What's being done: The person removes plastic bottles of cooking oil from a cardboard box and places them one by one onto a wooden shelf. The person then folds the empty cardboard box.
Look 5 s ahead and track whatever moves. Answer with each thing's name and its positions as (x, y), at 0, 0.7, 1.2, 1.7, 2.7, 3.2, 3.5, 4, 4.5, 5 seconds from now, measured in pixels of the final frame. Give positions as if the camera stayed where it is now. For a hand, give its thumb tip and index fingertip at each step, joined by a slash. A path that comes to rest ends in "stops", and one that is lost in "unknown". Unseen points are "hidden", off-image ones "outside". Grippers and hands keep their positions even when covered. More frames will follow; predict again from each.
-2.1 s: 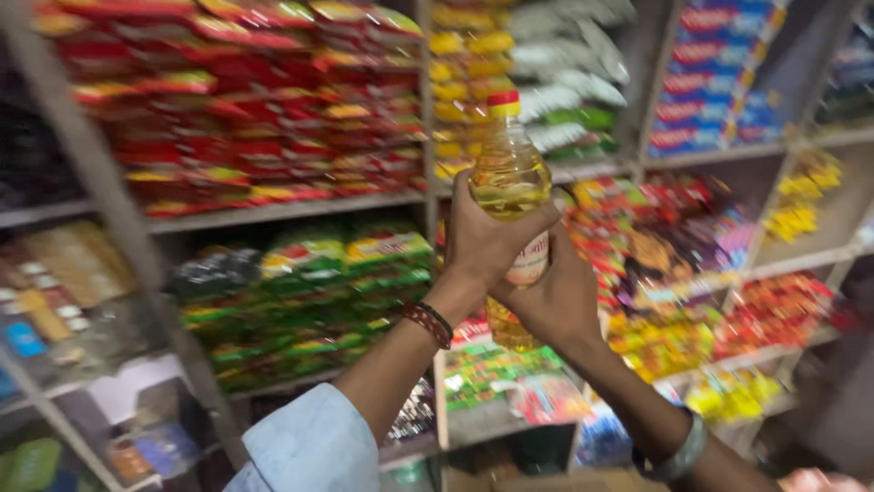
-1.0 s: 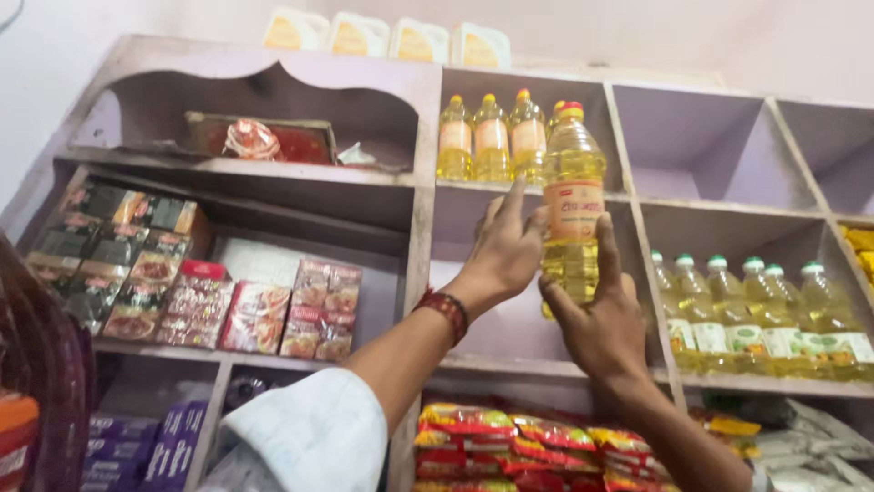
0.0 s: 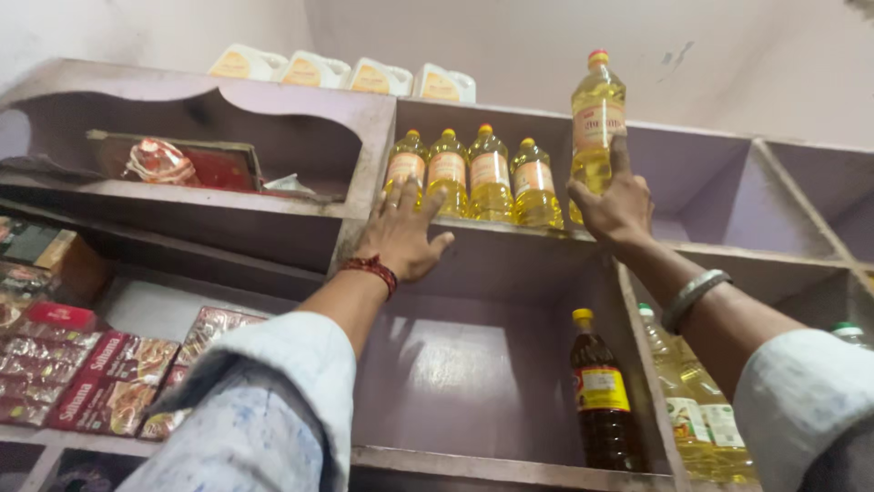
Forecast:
red-capped yellow oil bottle: (597, 137) (562, 167) (564, 175) (580, 169) stops
left hand: (448, 236)/(440, 189) (457, 227)/(435, 181) (461, 232)/(439, 188) (488, 290)/(487, 296) outside unknown
right hand: (573, 189)/(618, 131) (546, 203)/(573, 163) (560, 202)/(579, 172) (582, 262)/(594, 228) unknown

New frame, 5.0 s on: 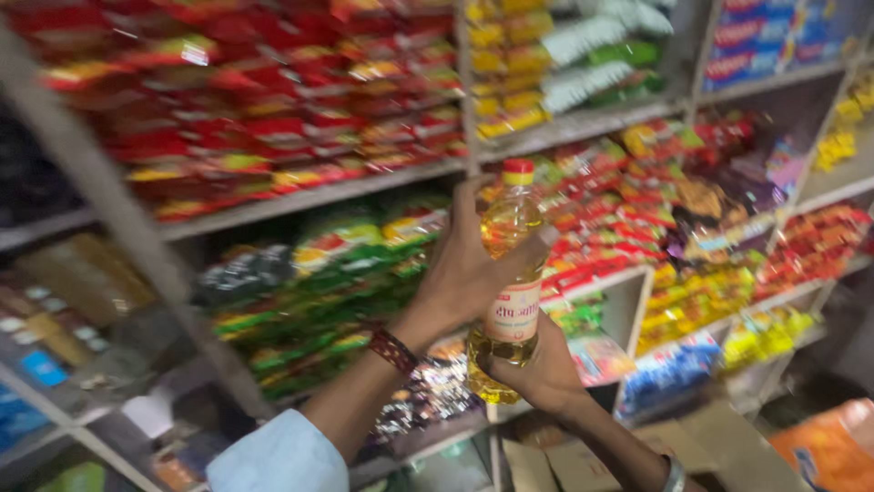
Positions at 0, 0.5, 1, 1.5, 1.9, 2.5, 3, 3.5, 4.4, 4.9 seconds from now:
red-capped yellow oil bottle: (509, 284) (290, 67) hidden hidden hidden hidden hidden hidden hidden hidden
left hand: (549, 231)/(493, 170) outside unknown
right hand: (485, 361)/(494, 313) (271, 257)/(343, 119) unknown

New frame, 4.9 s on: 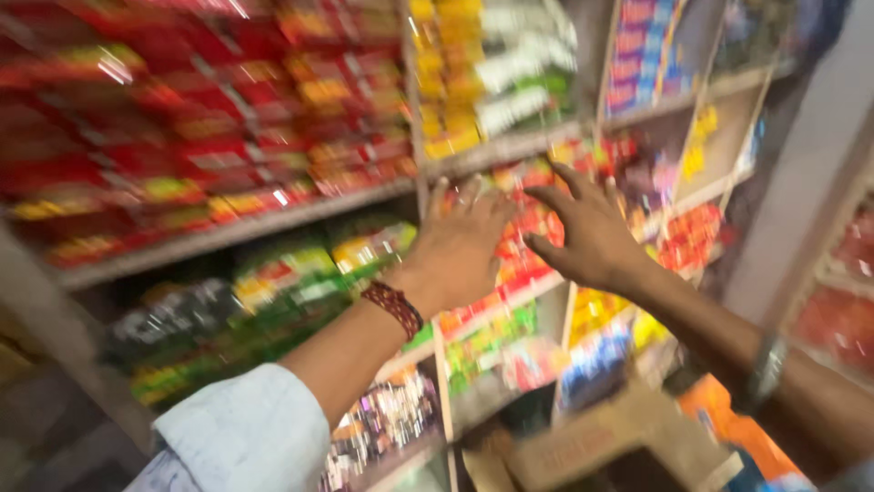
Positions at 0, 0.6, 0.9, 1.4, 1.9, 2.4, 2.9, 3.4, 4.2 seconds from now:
red-capped yellow oil bottle: hidden hidden hidden (587, 473) (603, 453) (583, 307) (451, 57) hidden hidden
left hand: (493, 262)/(507, 201) (594, 471)/(583, 468) outside/(575, 473) (581, 466)/(573, 457) (609, 456)/(597, 441) (586, 259)/(558, 220) (502, 25)/outside unknown
right hand: (527, 240)/(529, 188) (618, 414)/(617, 401) (641, 462)/(639, 451) (639, 467)/(635, 446) (630, 469)/(614, 438) (558, 361)/(563, 322) (388, 250)/(495, 109) unknown

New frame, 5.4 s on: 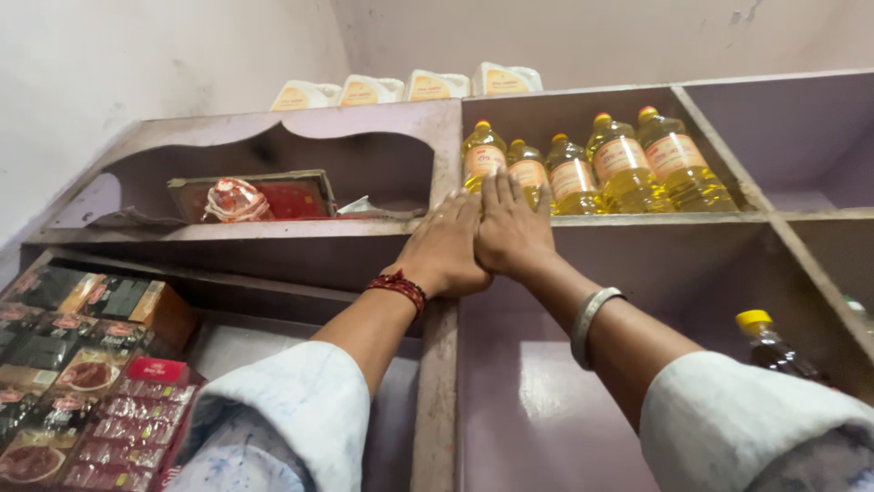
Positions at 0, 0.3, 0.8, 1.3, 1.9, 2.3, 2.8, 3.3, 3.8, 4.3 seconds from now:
red-capped yellow oil bottle: (485, 164) (517, 181) stops
left hand: (485, 265)/(473, 194) (489, 277)/(480, 207) (631, 392)/(624, 294) outside unknown
right hand: (479, 212)/(492, 173) (485, 249)/(496, 202) (688, 378)/(677, 288) outside unknown

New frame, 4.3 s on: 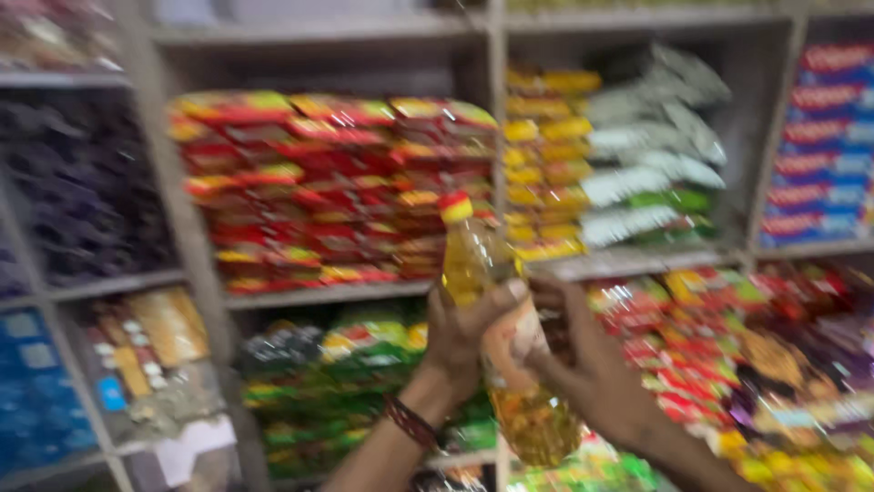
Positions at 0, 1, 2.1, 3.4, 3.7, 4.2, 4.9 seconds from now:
red-capped yellow oil bottle: (505, 332) outside outside outside stops
left hand: (515, 294)/(509, 262) outside outside outside outside (460, 194)/(479, 104) outside
right hand: (511, 349)/(527, 277) outside outside outside outside (487, 191)/(496, 128) outside

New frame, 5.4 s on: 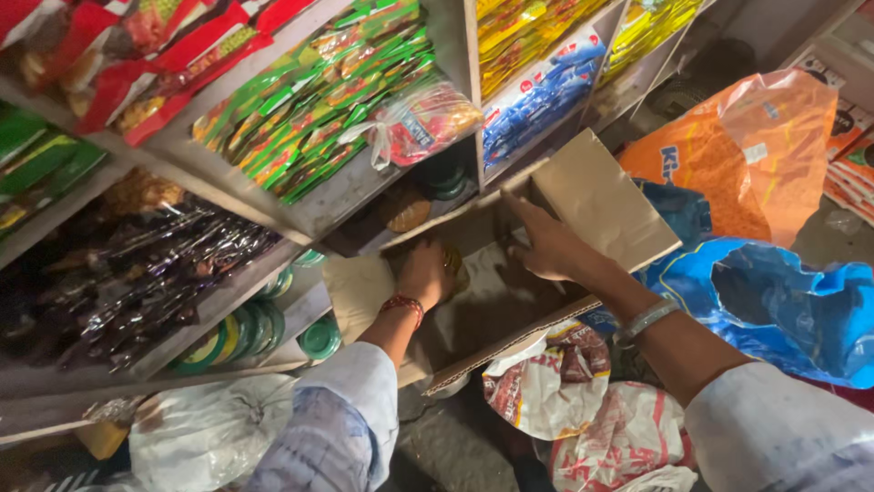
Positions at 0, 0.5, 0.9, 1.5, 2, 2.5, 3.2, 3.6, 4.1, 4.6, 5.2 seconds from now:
red-capped yellow oil bottle: (452, 271) (448, 280) (340, 228) hidden hidden hidden hidden hidden hidden hidden hidden
Deep Jyoti cardboard box: (494, 273) (493, 281) (470, 306) hidden hidden hidden hidden hidden hidden hidden hidden
left hand: (460, 273)/(441, 251) (448, 266)/(441, 256) (313, 145)/(277, 117) unknown
right hand: (513, 254)/(509, 188) (501, 218)/(497, 169) (399, 154)/(386, 143) unknown

